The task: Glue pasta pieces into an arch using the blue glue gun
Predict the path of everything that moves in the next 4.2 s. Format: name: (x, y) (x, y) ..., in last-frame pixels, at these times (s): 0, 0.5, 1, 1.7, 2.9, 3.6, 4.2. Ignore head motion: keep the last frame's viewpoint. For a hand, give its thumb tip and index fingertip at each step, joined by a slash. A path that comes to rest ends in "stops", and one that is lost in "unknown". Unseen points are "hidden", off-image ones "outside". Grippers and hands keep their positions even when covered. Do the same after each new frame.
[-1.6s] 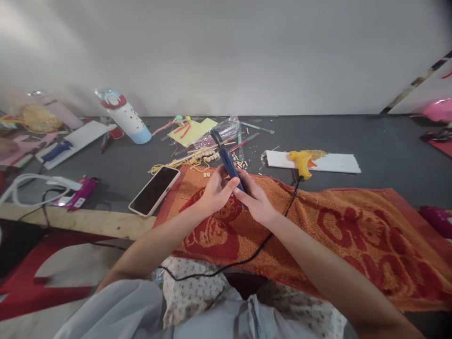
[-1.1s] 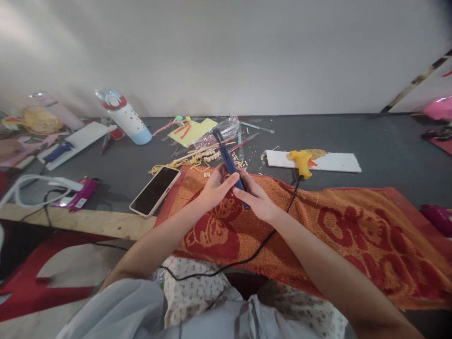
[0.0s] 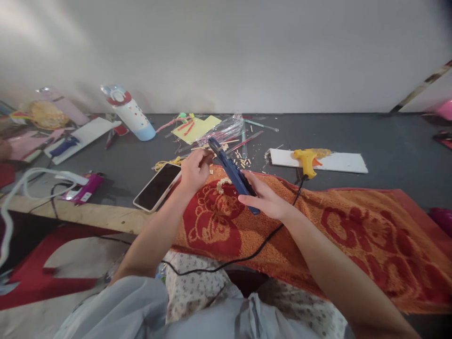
slim dark blue handheld device: (233, 174) (233, 174) (234, 172) (236, 171) (236, 165) (232, 165) (232, 165)
left hand: (210, 156)/(212, 159) (211, 155)/(211, 161) (211, 154)/(213, 163) (212, 155)/(214, 164) (234, 169)/(225, 177) (244, 174)/(241, 167) (244, 174)/(240, 167)
right hand: (236, 196)/(231, 178) (235, 198)/(232, 175) (237, 194)/(236, 174) (240, 189)/(236, 176) (239, 183)/(235, 172) (237, 186)/(230, 169) (235, 185)/(230, 172)

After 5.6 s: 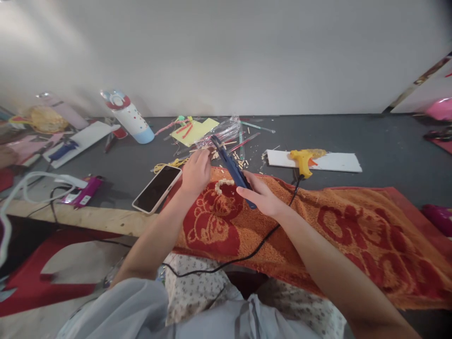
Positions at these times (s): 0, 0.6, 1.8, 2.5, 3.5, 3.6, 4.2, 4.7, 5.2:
left hand: (208, 157)/(213, 154) (202, 160)/(213, 155) (207, 158)/(213, 158) (207, 158)/(213, 158) (211, 156)/(214, 159) (211, 156)/(214, 159) (210, 157)/(213, 159) (207, 157)/(213, 163) (208, 157)/(213, 165)

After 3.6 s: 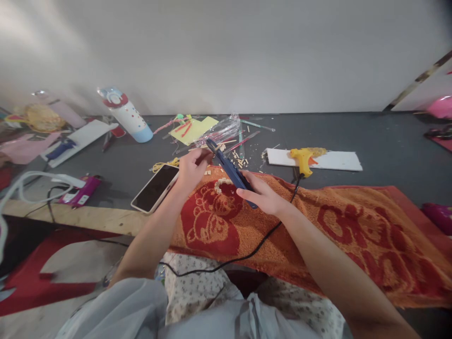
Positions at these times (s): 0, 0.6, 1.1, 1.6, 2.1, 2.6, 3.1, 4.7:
slim dark blue handheld device: (231, 172) (232, 171) (231, 170) (231, 171) (231, 165) (249, 157) (251, 156) (248, 158)
thin pale wooden stick: hidden hidden hidden hidden hidden (228, 183) (232, 192) (199, 163)
left hand: (210, 155)/(213, 158) (209, 156)/(212, 158) (206, 156)/(213, 162) (207, 156)/(212, 164) (211, 156)/(214, 161) (224, 188)/(225, 191) (227, 196)/(228, 202) (199, 172)/(199, 170)
right hand: (236, 190)/(231, 174) (236, 187)/(232, 176) (236, 186)/(231, 175) (236, 188)/(231, 177) (239, 180)/(236, 180) (249, 166)/(253, 175) (250, 164)/(255, 175) (248, 168)/(253, 178)

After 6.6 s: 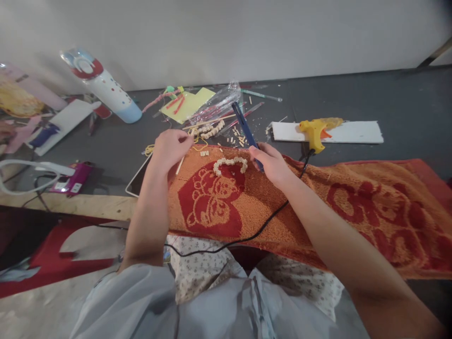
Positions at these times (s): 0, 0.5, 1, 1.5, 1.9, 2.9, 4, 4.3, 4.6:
slim dark blue handheld device: (248, 135) (247, 135) (246, 135) (246, 135) (246, 136) (246, 136) (237, 139) (231, 148) (227, 153)
thin pale wooden stick: (190, 166) (185, 177) (192, 180) (196, 180) (195, 180) (194, 185) (196, 125) (196, 123) hidden
right hand: (248, 146)/(254, 157) (248, 146)/(255, 158) (248, 147)/(253, 158) (247, 148)/(253, 158) (248, 148)/(253, 158) (247, 148)/(252, 158) (242, 156)/(242, 157) (236, 168)/(233, 155) (233, 174)/(230, 155)

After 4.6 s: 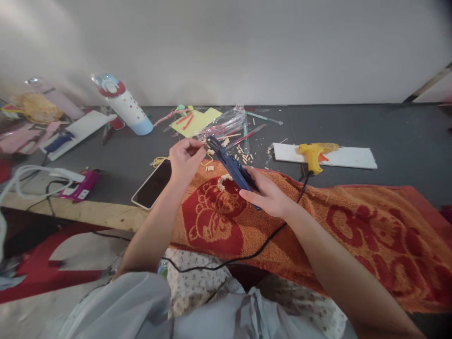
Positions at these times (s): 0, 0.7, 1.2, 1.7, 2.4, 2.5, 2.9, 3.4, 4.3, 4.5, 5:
slim dark blue handheld device: (233, 170) (233, 172) (233, 170) (233, 169) (233, 170) (232, 170) (236, 167) (239, 168) (254, 150) stops
thin pale wooden stick: hidden hidden hidden hidden hidden hidden hidden (206, 148) (211, 190) stops
left hand: (205, 148)/(201, 149) (208, 152)/(204, 153) (209, 151)/(197, 150) (207, 152)/(196, 150) (208, 156)/(200, 155) (208, 156)/(200, 155) (212, 150)/(208, 152) (214, 146)/(213, 155) (214, 175)/(210, 183) stops
right hand: (238, 191)/(236, 172) (239, 191)/(234, 173) (241, 186)/(233, 177) (241, 186)/(234, 178) (241, 188)/(233, 178) (241, 188)/(234, 179) (243, 183)/(237, 171) (245, 184)/(238, 170) (256, 168)/(260, 173) (256, 168)/(259, 173) (253, 169)/(256, 173)

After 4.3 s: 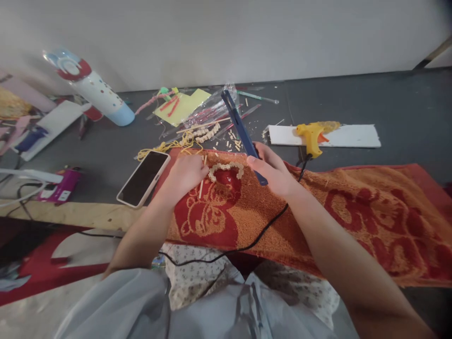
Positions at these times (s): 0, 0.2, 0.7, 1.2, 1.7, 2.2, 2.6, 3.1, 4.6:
slim dark blue handheld device: (244, 136) (243, 136) (241, 138) (240, 138) (239, 141) (235, 152) (232, 157) (229, 157) (227, 157)
thin pale wooden stick: (202, 183) (203, 183) (202, 184) (202, 185) (202, 185) (201, 144) (194, 130) (199, 138) (199, 143)
left hand: (204, 166)/(200, 175) (204, 166)/(201, 174) (205, 168)/(198, 176) (205, 169)/(199, 177) (205, 168)/(199, 176) (201, 150)/(198, 154) (194, 139)/(195, 138) (195, 143)/(202, 144) (195, 144)/(201, 152)
right hand: (246, 156)/(252, 162) (246, 156)/(251, 162) (243, 157)/(248, 162) (244, 158)/(248, 163) (241, 161)/(244, 162) (236, 168)/(233, 160) (233, 172)/(230, 157) (233, 175)/(225, 157) (234, 173)/(226, 159)

